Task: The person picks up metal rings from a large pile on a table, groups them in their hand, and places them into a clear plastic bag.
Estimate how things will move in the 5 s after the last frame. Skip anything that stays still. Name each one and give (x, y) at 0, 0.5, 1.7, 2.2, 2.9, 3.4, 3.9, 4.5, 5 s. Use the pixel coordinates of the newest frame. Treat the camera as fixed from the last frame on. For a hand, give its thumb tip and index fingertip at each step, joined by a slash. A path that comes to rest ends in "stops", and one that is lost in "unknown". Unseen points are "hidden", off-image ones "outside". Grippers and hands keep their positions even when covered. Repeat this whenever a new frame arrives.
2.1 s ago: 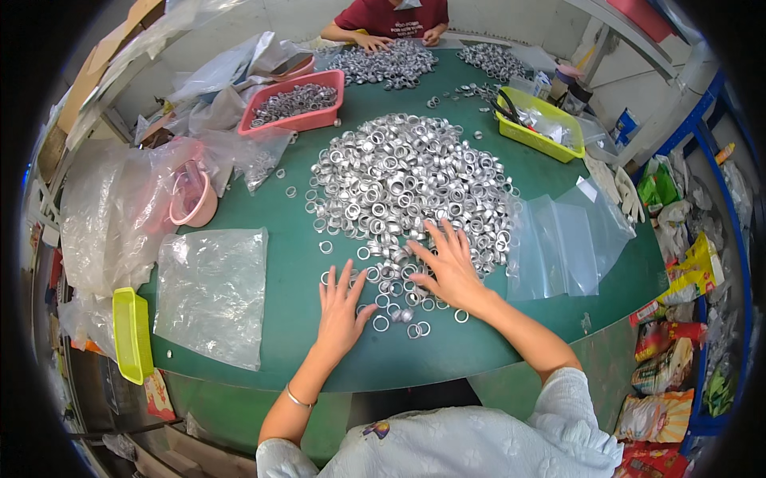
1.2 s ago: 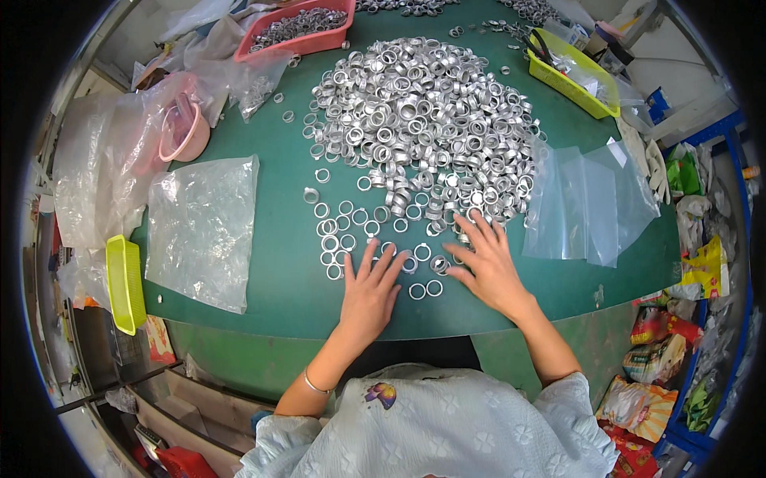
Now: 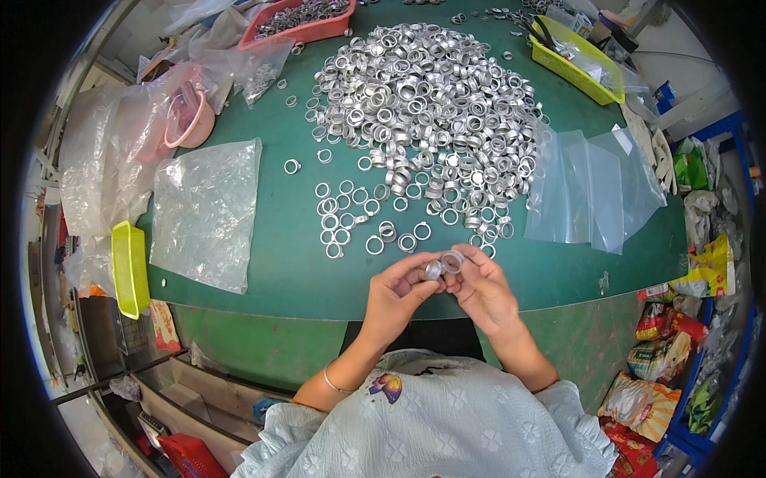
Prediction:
silver metal ring: (432, 270) (432, 279) (431, 294) (443, 296) (381, 296) (402, 296) (411, 305) (365, 288) (337, 277)
silver metal ring: (434, 267) (434, 267) (434, 267) (434, 267) (434, 267) (430, 297) (432, 302) (380, 277) (381, 277)
left hand: (436, 284)/(435, 252) (438, 296)/(434, 259) (442, 311)/(433, 273) (439, 311)/(427, 269) (376, 285)/(388, 282) (426, 311)/(418, 277) (436, 316)/(435, 286) (384, 288)/(376, 268) (345, 280)/(337, 258)
right hand: (464, 268)/(453, 247) (460, 291)/(462, 252) (464, 306)/(452, 269) (449, 305)/(456, 275) (446, 282)/(449, 260) (438, 299)/(425, 289) (435, 314)/(428, 286) (462, 263)/(464, 241) (425, 245)/(422, 224)

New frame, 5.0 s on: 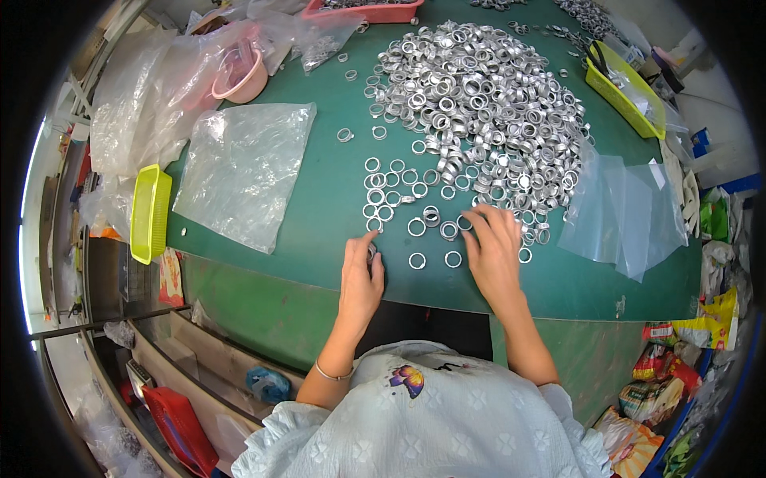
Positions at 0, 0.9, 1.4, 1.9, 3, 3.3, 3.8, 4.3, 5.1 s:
silver metal ring: (416, 261) (416, 261) (416, 261) (416, 261) (427, 293) (431, 300) (427, 299) (406, 297) (368, 304)
silver metal ring: (452, 258) (452, 258) (452, 258) (452, 258) (452, 258) (452, 258) (452, 258) (426, 257) (434, 316)
silver metal ring: (464, 222) (464, 222) (464, 222) (464, 222) (451, 261) (445, 294) (449, 289) (478, 254) (478, 254)
left hand: (379, 257)/(377, 233) (380, 261)/(380, 236) (368, 261)/(374, 242) (382, 272)/(386, 255) (434, 306)/(432, 281) (436, 313)/(434, 284) (431, 310)/(425, 285) (409, 308)/(403, 287) (372, 311)/(363, 293)
right hand: (466, 237)/(468, 215) (420, 257)/(414, 231) (455, 299)/(459, 288) (514, 250)/(522, 246) (450, 274)/(454, 253) (449, 305)/(442, 284) (450, 302)/(449, 277) (421, 262)/(425, 249) (431, 323)/(437, 311)

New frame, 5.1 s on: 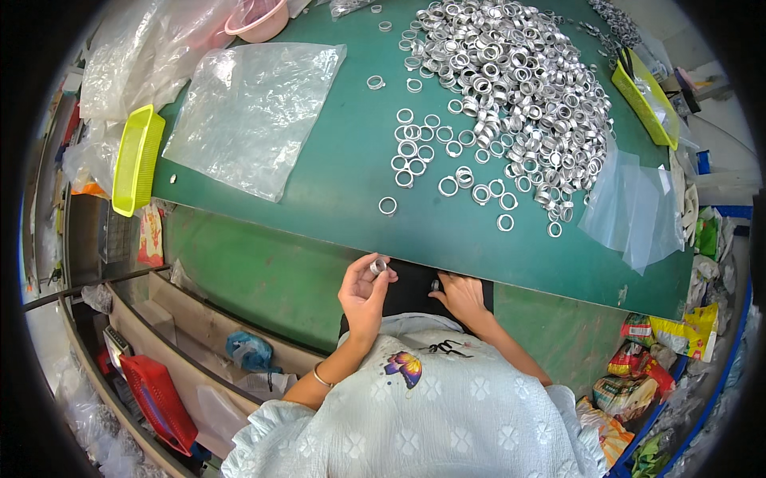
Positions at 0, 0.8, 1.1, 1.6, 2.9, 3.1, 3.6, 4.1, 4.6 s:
handful of metal rings: hidden hidden hidden hidden (587, 238) (595, 237) (588, 211) (590, 187) (549, 189)
silver metal ring: (378, 266) (448, 291) (454, 297) (440, 281) (443, 230) (445, 225) (438, 223) (457, 233) (450, 233)
silver metal ring: (434, 286) (473, 301) (482, 303) (499, 282) hidden hidden hidden hidden hidden
left hand: (385, 274)/(377, 254) (452, 313)/(450, 279) (461, 315)/(457, 282) (447, 296)/(446, 267) (452, 242)/(449, 218) (454, 237)/(452, 213) (448, 231)/(446, 209) (464, 240)/(464, 220) (453, 244)/(457, 221)
right hand: (435, 292)/(441, 281) (458, 312)/(461, 275) (465, 317)/(464, 273) (507, 288)/(477, 258) (588, 223)/(585, 232) (603, 220)/(600, 229) (578, 199)/(574, 199) (602, 177)/(593, 184) (565, 160)/(551, 159)

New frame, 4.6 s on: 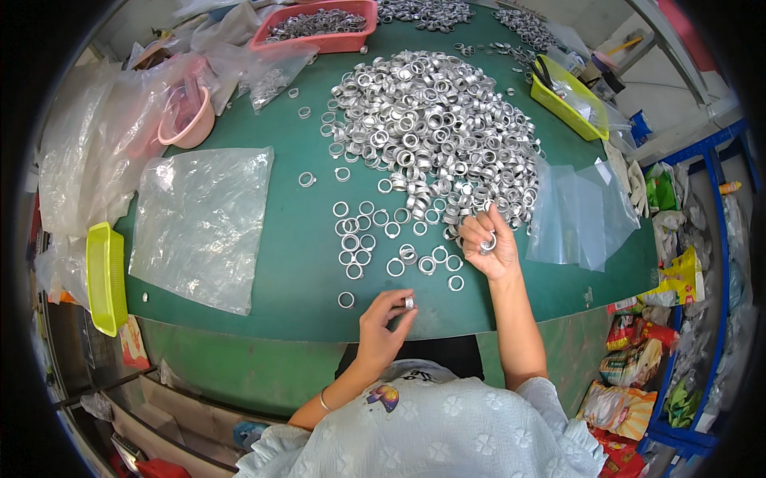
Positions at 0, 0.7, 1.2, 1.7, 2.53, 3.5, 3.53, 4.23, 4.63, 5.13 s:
handful of metal rings: (487, 239) (469, 219) (510, 230) (474, 203) (459, 185) (455, 259) (456, 259) (476, 273) (558, 289) (557, 303)
silver metal ring: (408, 302) (400, 308) (402, 310) (402, 311) (403, 302) (401, 303) (402, 303) (395, 300) (389, 292) hidden
left hand: (413, 312)/(410, 292) (402, 318)/(404, 298) (404, 320)/(405, 300) (406, 320)/(405, 300) (408, 311)/(406, 292) (406, 311)/(404, 292) (406, 311)/(404, 293) (400, 308)/(398, 290) (391, 302)/(395, 281) (518, 240)/(508, 231)
right hand: (496, 206)/(482, 210) (452, 217)/(452, 210) (516, 213)/(509, 208) (460, 201)/(463, 192) (445, 186)/(447, 182) (481, 224)/(442, 215) (481, 225)/(441, 216) (479, 251)/(465, 241) (562, 269)/(555, 261) (561, 284)/(557, 276)

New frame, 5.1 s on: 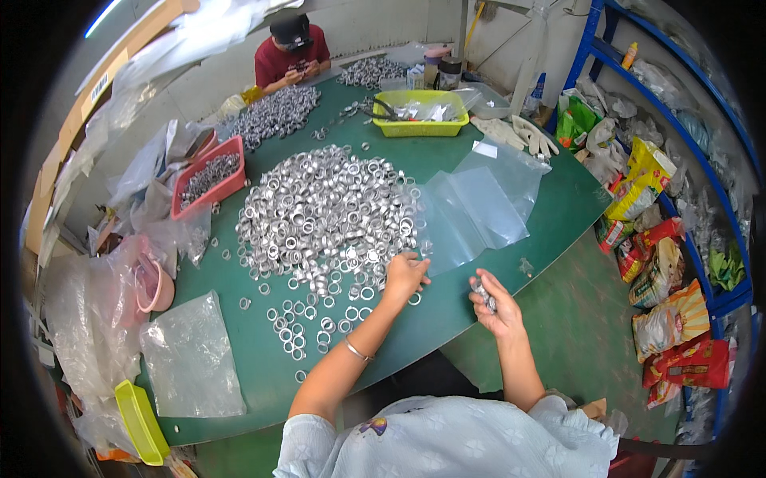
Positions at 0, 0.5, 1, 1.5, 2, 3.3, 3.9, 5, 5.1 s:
clear plastic bag: (467, 219) (448, 212) (469, 249) (455, 288) (482, 261) (474, 215) (501, 203) (491, 213) (491, 213)
handful of metal rings: (483, 295) (500, 294) (503, 299) (502, 302) (501, 305) (467, 183) stops
left hand: (428, 263)/(421, 260) (470, 238)/(457, 242) (489, 307)/(476, 298) (505, 348)/(512, 338) (470, 323)/(489, 307) (511, 319)/(523, 305) (441, 318)/(445, 305) (381, 311)/(374, 282) (401, 308)/(398, 278)
right hand: (484, 276)/(478, 271) (506, 278)/(500, 270) (494, 301)/(487, 284) (482, 303)/(469, 307) (500, 298)/(484, 294) (464, 165)/(457, 154) (502, 215)/(496, 204) (395, 237)/(395, 212) (393, 238)/(395, 209)

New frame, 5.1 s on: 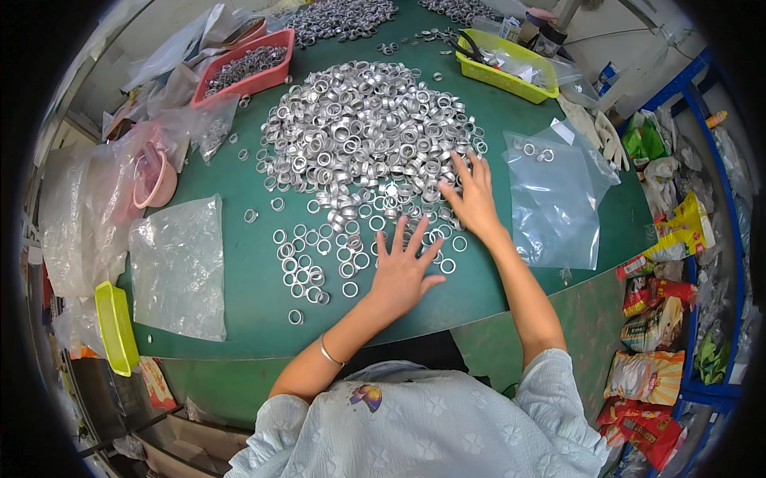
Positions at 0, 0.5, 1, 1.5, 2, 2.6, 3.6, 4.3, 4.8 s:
left hand: (425, 269)/(433, 236) (361, 286)/(379, 259) (376, 300)/(393, 280) (386, 302)/(396, 279) (399, 291)/(384, 263) (379, 276)/(376, 250) (361, 300)/(359, 283) stops
right hand: (439, 189)/(452, 157) (408, 294)/(409, 259) (462, 225)/(460, 210) (473, 253)/(476, 237) (449, 271)/(454, 248) (459, 253)/(460, 237) (411, 235)/(418, 193) (476, 221)/(479, 213) (459, 202)/(457, 204)

